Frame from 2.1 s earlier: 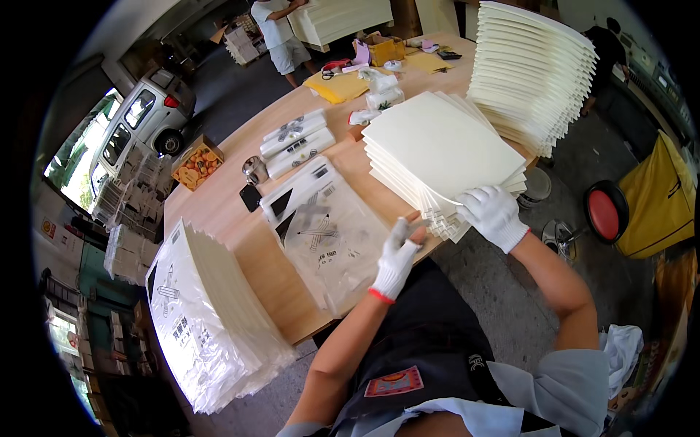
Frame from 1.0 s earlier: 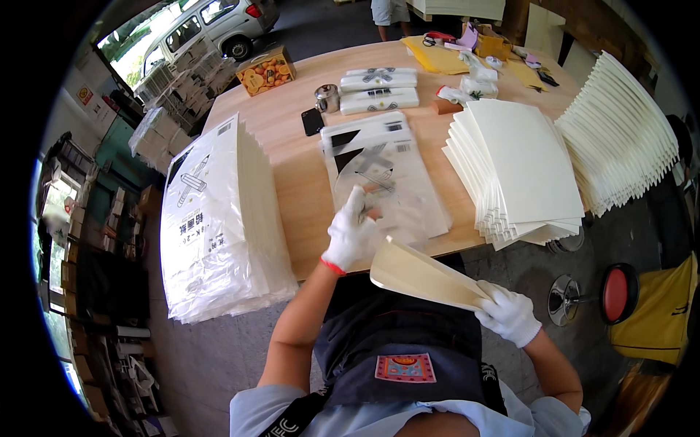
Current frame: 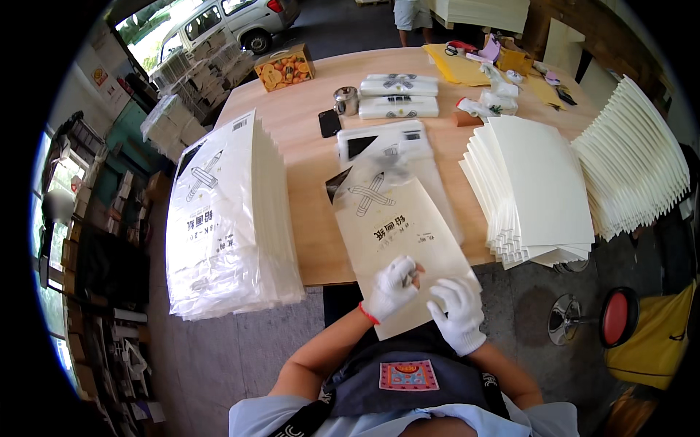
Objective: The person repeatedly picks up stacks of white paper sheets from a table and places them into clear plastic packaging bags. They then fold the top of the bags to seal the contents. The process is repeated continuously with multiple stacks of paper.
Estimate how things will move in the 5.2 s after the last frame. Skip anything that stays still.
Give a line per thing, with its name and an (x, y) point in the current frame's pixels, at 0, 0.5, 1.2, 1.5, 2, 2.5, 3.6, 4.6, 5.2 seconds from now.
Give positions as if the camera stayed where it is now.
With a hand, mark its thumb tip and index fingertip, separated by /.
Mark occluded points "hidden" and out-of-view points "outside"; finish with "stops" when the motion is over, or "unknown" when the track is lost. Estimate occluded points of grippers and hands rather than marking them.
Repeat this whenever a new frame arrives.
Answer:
stack of white paper sheets: (402, 246) (402, 279) (400, 235) (400, 232) (196, 169) (212, 191) stops
clear printed plastic bag: (396, 224) (399, 255) (400, 242) (400, 238) (197, 177) (212, 200) stops
left hand: (414, 280)/(419, 272) (355, 325)/(352, 329) (353, 338)/(348, 335) (363, 285)/(359, 286) (140, 259)/(141, 252) (238, 317)/(237, 311) unknown
right hand: (433, 304)/(437, 282) (460, 323)/(467, 328) (461, 330)/(458, 339) (443, 286)/(438, 288) (266, 230)/(280, 251) (307, 256)/(310, 256) (361, 314)/(357, 298) (383, 340)/(381, 327) (395, 312)/(396, 305)

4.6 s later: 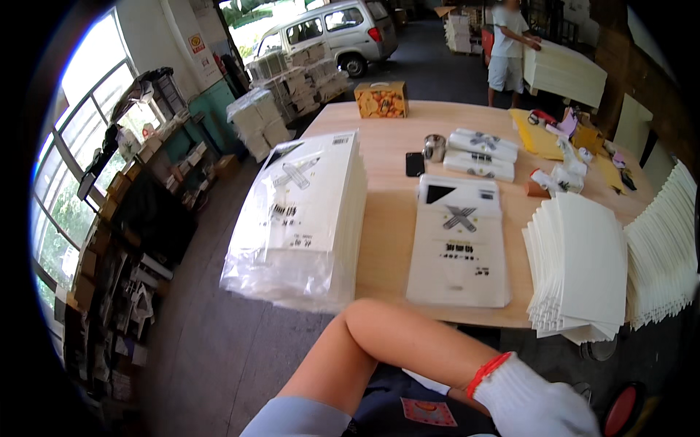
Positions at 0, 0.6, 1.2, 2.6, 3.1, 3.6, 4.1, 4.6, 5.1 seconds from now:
stack of white paper sheets: (591, 260) (591, 260) (591, 260) (591, 260) (592, 266) (568, 291) (549, 292) (485, 309) (483, 276)
clear printed plastic bag: (459, 245) (464, 244) (468, 244) (480, 287) (485, 265) (472, 269) (472, 279) (448, 248) (477, 244)
right hand: (407, 371)/(408, 360) (427, 350)/(429, 344) (453, 311)/(442, 308) (446, 289)/(451, 291) (555, 312)/(569, 301) (516, 350)/(528, 335) (517, 333)/(528, 318) (501, 340)/(510, 334) (454, 302)/(463, 286)

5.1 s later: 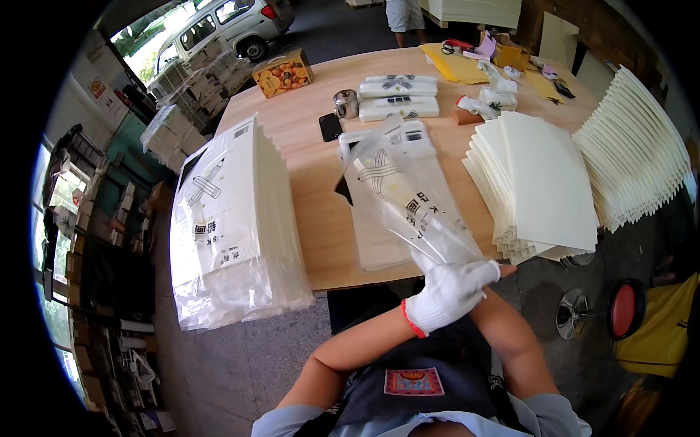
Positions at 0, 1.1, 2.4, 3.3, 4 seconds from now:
stack of white paper sheets: (429, 224) (397, 253) (210, 207) stops
clear printed plastic bag: (407, 197) (398, 259) (209, 216) stops
clear printed plastic bag: hidden (362, 189) (362, 189) (407, 189) (479, 197)
left hand: (475, 283)/(491, 268) (361, 330)/(355, 329) (196, 325)/(191, 326) (390, 228)/(390, 233) (442, 230)/(451, 217)
right hand: (408, 262)/(411, 241) (459, 313)/(465, 316) (270, 291)/(303, 282) (409, 273)/(403, 279) (404, 224)/(410, 220)

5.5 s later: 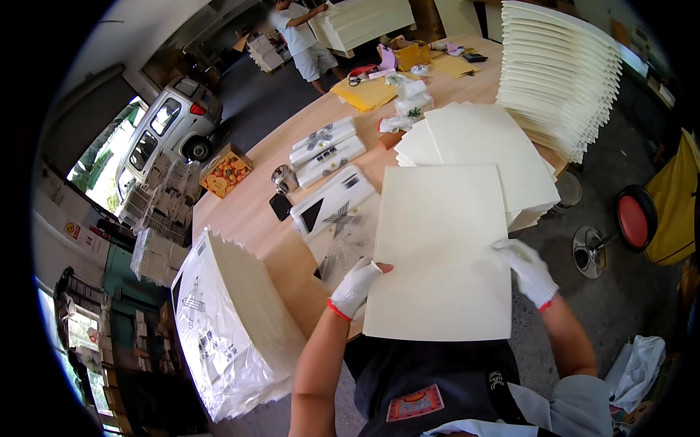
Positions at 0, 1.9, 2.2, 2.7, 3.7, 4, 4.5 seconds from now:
stack of white paper sheets: (440, 253) (379, 318) (375, 319) (203, 312) stops
clear printed plastic bag: (348, 249) (360, 294) (374, 324) (205, 320) stops
clear printed plastic bag: hidden (298, 258) (298, 258) (298, 258) (298, 258) (306, 273) (349, 248)
left hand: (395, 269)/(398, 263) (361, 359)/(359, 364) (399, 403)/(393, 403) (362, 374)/(359, 375) (277, 392)/(288, 390) (381, 298)/(376, 297) (370, 264)/(372, 269)
right hand: (500, 258)/(496, 248) (443, 314)/(452, 311) (468, 367)/(477, 364) (452, 292)/(453, 298) (313, 370)/(319, 350) (401, 354)/(412, 347) (387, 287)/(392, 289)

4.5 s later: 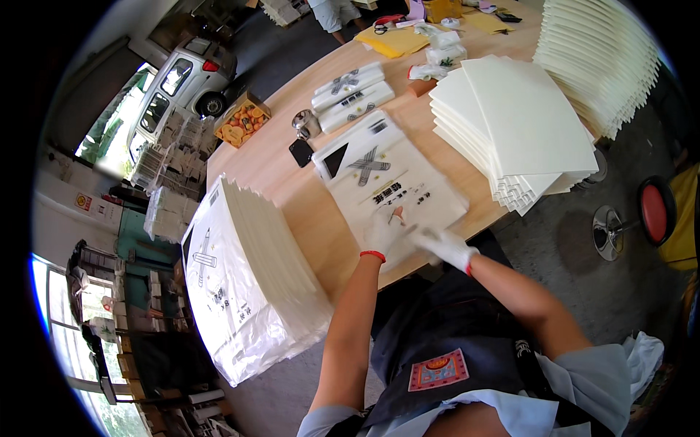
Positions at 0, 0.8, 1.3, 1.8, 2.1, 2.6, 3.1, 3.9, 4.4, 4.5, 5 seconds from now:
stack of white paper sheets: (530, 118) (530, 118) (531, 121) (483, 202) (477, 196) (471, 254) (409, 218) (409, 246) (415, 274) (411, 266) (395, 233)
clear printed plastic bag: (388, 191) (438, 218) (409, 209) (398, 192) (406, 216) (361, 218) (382, 197) (388, 229) (415, 279) (411, 272) (400, 244)
left hand: (398, 213)/(400, 219) (483, 282)/(502, 269) (452, 216)/(455, 205) (428, 216)/(433, 209) (477, 273)/(475, 228) (420, 259)/(424, 222) (453, 241)/(464, 226) (399, 298)/(395, 294) (413, 375)/(407, 375) (410, 349)/(403, 352) (370, 326)/(370, 327)
right hand: (417, 239)/(421, 242) (415, 229)/(415, 219) (503, 174)/(511, 163) (543, 206)/(547, 195) (478, 235)/(482, 221) (484, 261)/(490, 250) (422, 263)/(415, 241) (462, 229)/(470, 228) (499, 337)/(508, 332) (485, 326)/(495, 320) (471, 247)/(471, 249)

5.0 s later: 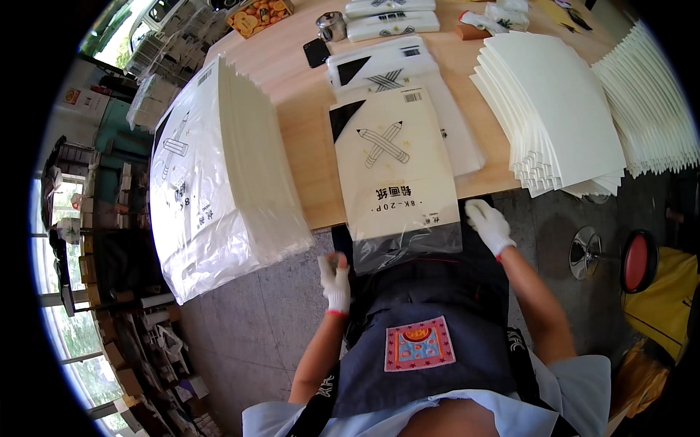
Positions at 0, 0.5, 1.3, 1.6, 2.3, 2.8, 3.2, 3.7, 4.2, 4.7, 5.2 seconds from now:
stack of white paper sheets: (394, 164) (303, 156) (192, 167) (184, 156) stops
clear printed plastic bag: (396, 177) (305, 170) (193, 176) (183, 167) stops
stack of white paper sheets: (563, 107) (563, 107) (563, 107) (563, 107) (563, 107) (563, 107) (563, 107) (563, 107) (571, 112) (506, 165) (505, 152)
clear printed plastic bag: (388, 79) (388, 79) (388, 79) (388, 79) (388, 79) (392, 124) (414, 113) (462, 158) (445, 138) (406, 138) (423, 125)
left hand: (340, 256)/(338, 258) (267, 265)/(262, 261) (193, 274)/(179, 265) (209, 250)/(187, 225) (369, 215)/(372, 192) (388, 155)/(391, 159) (382, 88)/(385, 80) (496, 259)/(519, 250) (493, 167)/(498, 154) (446, 160)/(450, 158) (406, 107)/(403, 84)
right hand: (469, 207)/(467, 209) (380, 240)/(373, 236) (279, 264)/(290, 267) (294, 225)/(296, 220) (408, 247)/(408, 244) (429, 212)/(424, 220) (440, 161)/(452, 167) (426, 177)/(422, 167) (557, 181)/(564, 167) (552, 207)/(556, 191) (519, 215)/(525, 201)

